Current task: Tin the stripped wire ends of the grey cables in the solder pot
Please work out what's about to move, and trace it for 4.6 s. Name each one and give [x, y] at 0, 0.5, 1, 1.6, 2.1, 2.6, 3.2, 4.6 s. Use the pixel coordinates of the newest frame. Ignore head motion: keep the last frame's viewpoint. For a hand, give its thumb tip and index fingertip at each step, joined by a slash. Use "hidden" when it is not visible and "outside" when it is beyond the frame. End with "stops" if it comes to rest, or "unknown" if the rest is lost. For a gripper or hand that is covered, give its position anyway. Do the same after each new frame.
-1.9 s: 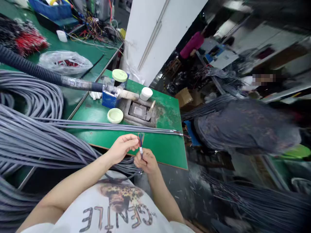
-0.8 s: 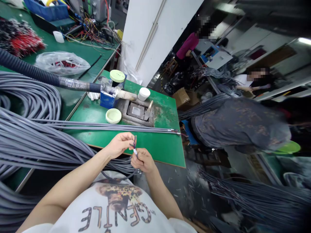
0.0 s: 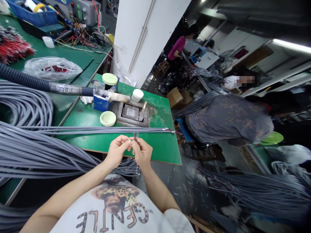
grey cable with stripped wire ends: [137, 155] [140, 156] [137, 142] [138, 139] [146, 136] [146, 135] [137, 140] [145, 133]
left hand: [131, 141]/[128, 143] [111, 135]/[110, 137] [114, 144]/[114, 145] stops
right hand: [132, 142]/[129, 140] [131, 134]/[132, 139] [111, 116]/[113, 118] [114, 113]/[116, 116] [136, 111]/[137, 113] [135, 111]/[136, 114] [111, 115]/[115, 118] [136, 112]/[136, 115]

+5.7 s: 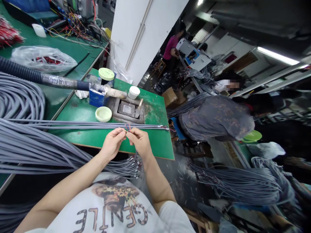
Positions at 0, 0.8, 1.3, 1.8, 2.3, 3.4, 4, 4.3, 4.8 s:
grey cable with stripped wire ends: [136, 154] [125, 150] [127, 158] [126, 150] [125, 153] [125, 154] [125, 154] [120, 149] [121, 150]
right hand: [127, 134]/[127, 139] [122, 143]/[125, 145] [119, 133]/[121, 134] [141, 134]/[136, 133] [120, 132]/[120, 136] [115, 132]/[118, 133] [129, 123]/[130, 131] [124, 136]/[123, 135] [115, 138]/[116, 141]

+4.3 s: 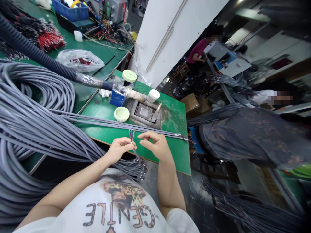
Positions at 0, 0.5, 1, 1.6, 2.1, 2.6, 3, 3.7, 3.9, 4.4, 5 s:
grey cable with stripped wire ends: [135, 151] [135, 152] [132, 150] [133, 153] [163, 134] [150, 124] [146, 123] [157, 124] [156, 124] [155, 124] [155, 155]
left hand: [135, 145]/[134, 146] [135, 149]/[134, 149] [129, 138]/[130, 138] [129, 134]/[130, 136] [129, 146]/[130, 145] [132, 163]/[129, 166] [137, 171]/[132, 172] [139, 163]/[134, 164] [139, 162]/[134, 164] [139, 161]/[134, 163] [134, 141]/[136, 150]
right hand: [141, 139]/[140, 138] [132, 139]/[132, 142] [142, 137]/[138, 134] [134, 148]/[128, 145] [149, 113]/[145, 112] [131, 99]/[130, 102] [126, 100]/[125, 102] [158, 99]/[155, 102] [159, 101]/[156, 103] [157, 103]/[155, 105] [147, 149]/[142, 142]

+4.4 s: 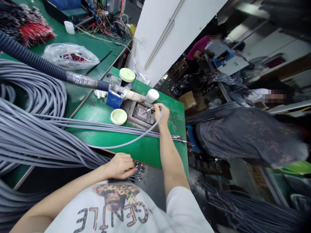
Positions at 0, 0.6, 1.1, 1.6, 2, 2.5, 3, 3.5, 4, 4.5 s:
grey cable with stripped wire ends: [154, 126] [154, 163] [139, 164] [137, 164] [137, 164] [137, 166] [138, 170] [137, 169] [152, 176] hidden
left hand: [137, 169]/[131, 170] [131, 149]/[134, 157] [134, 158]/[130, 167] [132, 158]/[129, 169] [132, 159]/[129, 169] [134, 161]/[133, 167] [140, 161]/[136, 168] [140, 160]/[135, 168] [137, 140]/[137, 137] [141, 139]/[139, 135]
right hand: [156, 105]/[153, 107] [145, 159]/[141, 152] [136, 167]/[135, 166] [132, 167]/[130, 170] [132, 167]/[130, 170] [134, 169]/[131, 174] [138, 172]/[138, 183] [137, 169]/[137, 180] [157, 184]/[160, 195] [132, 181]/[129, 183]

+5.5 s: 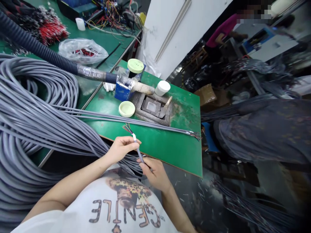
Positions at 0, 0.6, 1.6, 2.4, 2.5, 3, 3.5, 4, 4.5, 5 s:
grey cable with stripped wire ends: [139, 154] [139, 167] [136, 158] [143, 166] [143, 166] [140, 158] [145, 149] [148, 135] [148, 133] [164, 133]
left hand: [139, 144]/[139, 144] [140, 155]/[142, 159] [130, 137]/[127, 137] [137, 144]/[138, 144] [137, 144]/[138, 143] [137, 138]/[132, 141] [137, 135]/[134, 134] [134, 137]/[134, 138] stops
right hand: [141, 163]/[136, 164] [142, 159]/[129, 168] [133, 152]/[128, 157] [143, 144]/[137, 150] [141, 141]/[139, 149] [139, 139]/[137, 140] [138, 121]/[137, 125] [129, 105]/[130, 109] [130, 105]/[130, 108] [160, 103]/[160, 108]

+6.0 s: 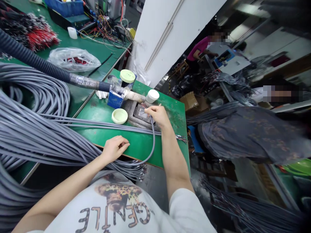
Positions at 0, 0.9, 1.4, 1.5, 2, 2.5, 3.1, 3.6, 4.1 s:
grey cable with stripped wire ends: [154, 138] [144, 138] [153, 138] [152, 138] [154, 138] [140, 154] [139, 157] [135, 163] [130, 163]
left hand: [128, 144]/[127, 145] [128, 144]/[127, 145] [128, 144]/[127, 145] [128, 143]/[127, 145] [128, 143]/[128, 144] [135, 135]/[132, 133] [136, 141]/[135, 134] [140, 150]/[139, 156] [132, 147]/[133, 152]
right hand: [145, 109]/[145, 114] [127, 111]/[128, 115] [150, 111]/[150, 114] [149, 111]/[149, 114] [150, 111]/[149, 114] [135, 133]/[136, 140] [140, 138]/[139, 128] [140, 140]/[138, 140] [136, 135]/[136, 137]

